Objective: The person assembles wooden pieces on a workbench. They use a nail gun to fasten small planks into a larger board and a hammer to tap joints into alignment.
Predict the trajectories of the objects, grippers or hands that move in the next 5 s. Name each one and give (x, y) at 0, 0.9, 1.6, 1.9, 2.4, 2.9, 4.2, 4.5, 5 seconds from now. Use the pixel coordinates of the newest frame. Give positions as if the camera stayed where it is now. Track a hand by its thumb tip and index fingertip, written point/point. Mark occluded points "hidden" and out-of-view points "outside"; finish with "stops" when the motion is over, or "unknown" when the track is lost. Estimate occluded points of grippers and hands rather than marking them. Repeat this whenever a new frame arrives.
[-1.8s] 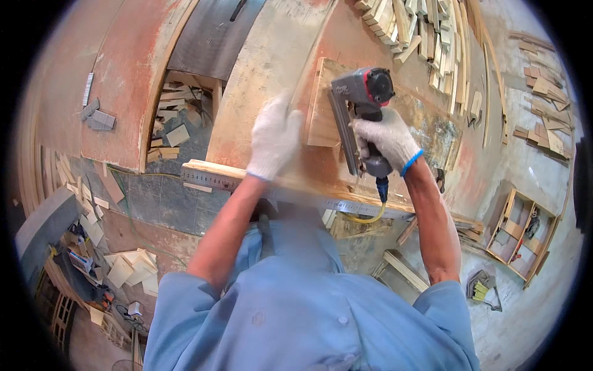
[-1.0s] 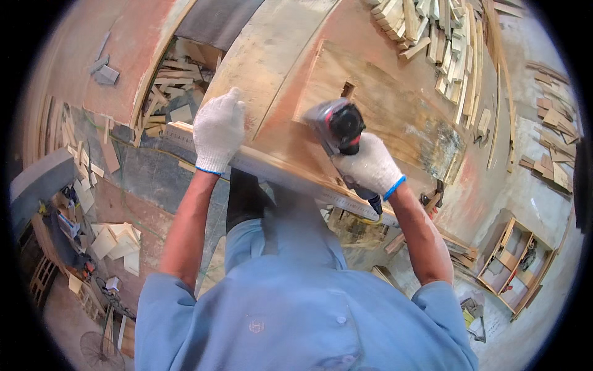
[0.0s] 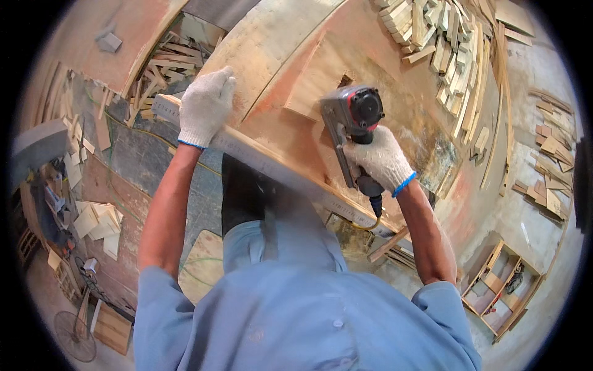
grey and red pneumatic nail gun: (357, 128) (381, 139) (396, 172) (413, 185) (435, 204) (442, 217) (445, 210) stops
wooden-handled claw hammer: (391, 243) (391, 243) (391, 243) (391, 243) (391, 243) (391, 243) (391, 243) (419, 230) (425, 247)
left hand: (231, 79)/(228, 70) (229, 80)/(225, 70) (221, 80)/(220, 70) (216, 79)/(214, 69) (207, 79)/(205, 70) (203, 79)/(202, 70) (288, 89)/(288, 66) (301, 96)/(301, 72) (285, 89)/(293, 65)
right hand: (346, 147)/(347, 148) (368, 152)/(370, 154) (382, 184)/(384, 185) (401, 194)/(400, 196) (423, 208)/(422, 210) (435, 217)/(431, 218) (403, 229)/(416, 228) (396, 236)/(406, 234) (400, 258)/(398, 255)

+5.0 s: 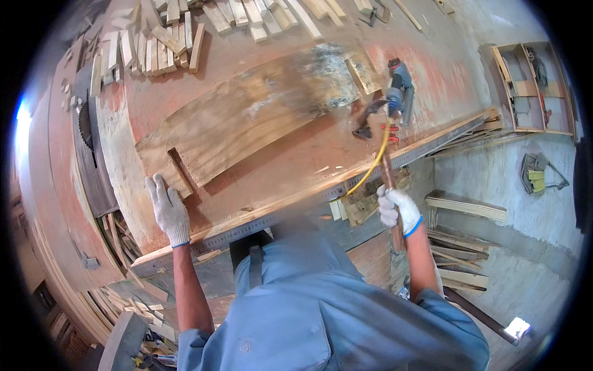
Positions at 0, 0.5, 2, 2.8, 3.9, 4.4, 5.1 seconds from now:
wooden-handled claw hammer: (386, 167) (384, 159) (189, 157) (222, 170) (274, 107) (420, 87) hidden
left hand: (169, 190)/(156, 175) (167, 191)/(156, 175) (179, 200)/(171, 191) (164, 205)/(161, 198) (162, 206)/(159, 200) (156, 208)/(156, 204) (168, 174)/(172, 182)
right hand: (385, 192)/(380, 191) (415, 189)/(422, 184) (230, 153)/(236, 148) (266, 162)/(269, 158) (309, 138)/(315, 135) (412, 84)/(412, 92) (366, 43)/(366, 44)

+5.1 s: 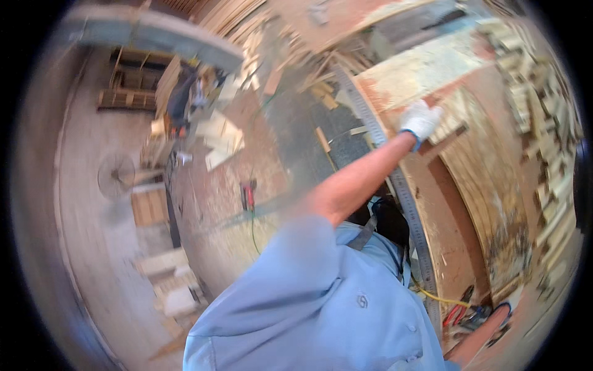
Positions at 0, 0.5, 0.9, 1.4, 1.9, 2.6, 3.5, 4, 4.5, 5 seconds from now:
stained slotted plywood board: (486, 190) (457, 171) (350, 140) (196, 146) (196, 146) hidden hidden hidden hidden hidden
stained slotted plywood board with pale patch: hidden hidden hidden hidden hidden (387, 307) (387, 307) (391, 292) (399, 349) (400, 369)
left hand: (439, 111)/(427, 114) (360, 118)/(353, 122) (198, 160)/(201, 162) (239, 213)/(240, 213) (303, 231)/(302, 233) (450, 200)/(454, 199) (441, 329)/(453, 340) (449, 322)/(451, 334) (435, 331)/(441, 338) (472, 295)/(452, 305)
right hand: (523, 287)/(522, 286) (543, 277)/(542, 274) (514, 208)/(512, 198) (285, 195)/(286, 199) (393, 229)/(389, 239) (393, 262)/(387, 262) (358, 259)/(354, 254) (377, 260)/(373, 260) (379, 352)/(383, 346) (357, 303)/(369, 300)

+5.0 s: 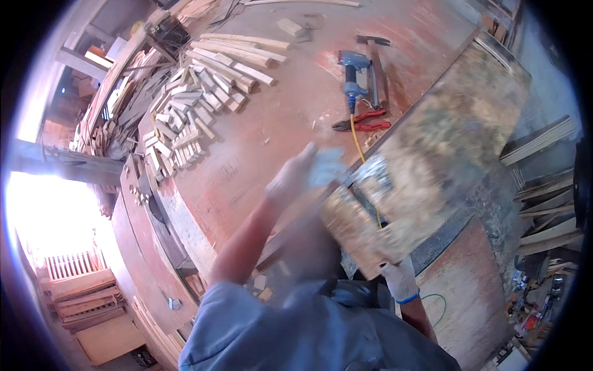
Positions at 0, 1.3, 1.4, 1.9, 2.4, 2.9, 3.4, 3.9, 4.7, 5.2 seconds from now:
wooden-handled claw hammer: (377, 67) (381, 64) (382, 63) (366, 89) (345, 101) (340, 112) (317, 112) (338, 91) (354, 127) (345, 134)
stained slotted plywood board with pale patch: (435, 153) (213, 102) (217, 109) (224, 138) (233, 150) (234, 153) (216, 136) (223, 111) (223, 148) (224, 176)
pale curved slotted wooden board: hidden (235, 141) (236, 139) (254, 170) (257, 166) (257, 171) (248, 170) (263, 166) (189, 198) (240, 207)
left hand: (310, 145)/(338, 153) (217, 173)/(208, 164) (224, 160)/(217, 147) (237, 193)/(233, 168) (243, 196)/(247, 169) (245, 195)/(248, 170) (235, 183)/(234, 167) (236, 186)/(231, 185) (139, 229)/(144, 226) (227, 261)/(226, 264)
right hand: (382, 256)/(380, 242) (376, 91)/(388, 91) (376, 87)/(385, 93) (370, 118)/(369, 121) (347, 126)/(351, 130) (348, 138)/(356, 138) (324, 130)/(339, 132) (333, 111)/(337, 116) (355, 146)/(360, 150) (348, 155)/(353, 159)

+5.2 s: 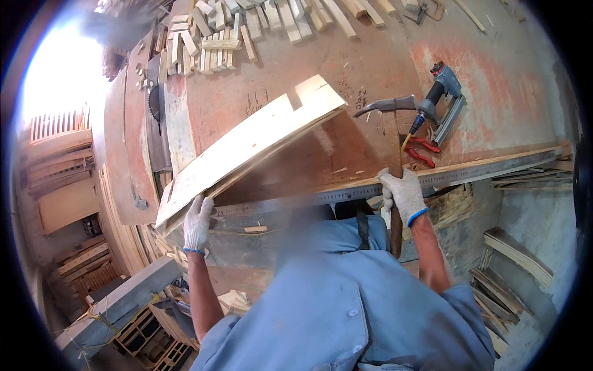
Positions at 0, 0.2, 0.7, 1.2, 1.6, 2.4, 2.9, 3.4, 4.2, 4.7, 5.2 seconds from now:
wooden-handled claw hammer: (394, 153) (384, 142) (375, 123) (366, 100) (358, 94) (357, 126) (333, 79) (321, 72) (363, 98) (348, 99) (342, 106)
stained slotted plywood board with pale patch: (252, 169) (246, 164) (238, 138) (235, 117) (235, 115) (239, 131) (226, 109) (228, 106) (244, 107) (236, 105) (242, 107)
pale curved slotted wooden board: (246, 147) (240, 143) (238, 129) (236, 111) (237, 115) (249, 127) (233, 90) (230, 82) (245, 106) (244, 108) (243, 82)
left hand: (210, 201)/(207, 198) (207, 203)/(195, 197) (218, 160)/(216, 143) (212, 138)/(214, 119) (212, 137)/(216, 117) (219, 145)/(220, 129) (208, 113)/(211, 96) (212, 107)/(216, 90) (223, 120)/(224, 104) (219, 117)/(220, 104) (221, 111)/(222, 91)
right hand: (382, 174)/(383, 179) (371, 164)/(372, 170) (360, 144)/(361, 147) (345, 124)/(349, 132) (345, 128)/(359, 129) (352, 139)/(361, 134) (328, 103)/(343, 106) (318, 98)/(329, 97) (341, 123)/(342, 127) (335, 125)/(338, 131) (327, 117)/(327, 122)

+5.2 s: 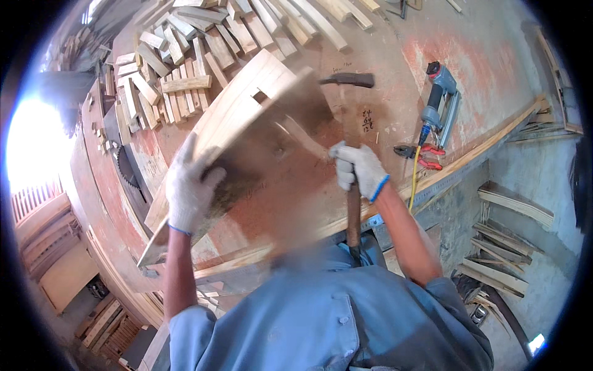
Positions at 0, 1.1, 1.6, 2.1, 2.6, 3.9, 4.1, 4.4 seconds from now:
wooden-handled claw hammer: (351, 134) (413, 143) (394, 123) (393, 120) (417, 107) (276, 197) (286, 204) (359, 153)
stained slotted plywood board with pale patch: (241, 162) (285, 193) (284, 193) (279, 195) (284, 182) (279, 180) (295, 171) (307, 166)
pale curved slotted wooden board: (222, 121) (218, 148) stops
left hand: (217, 174)/(211, 150) (322, 204)/(317, 181) (323, 202)/(319, 185) (264, 218)/(249, 207) (207, 249)/(205, 253) (249, 244)/(249, 244) (253, 239)/(250, 236) (249, 235)/(245, 231)
right hand: (338, 149)/(339, 155) (409, 165)/(411, 167) (400, 148)/(409, 141) (410, 145)/(419, 138) (429, 135)/(432, 130) (304, 199)/(303, 195) (308, 202)/(307, 198) (368, 179)/(375, 176)

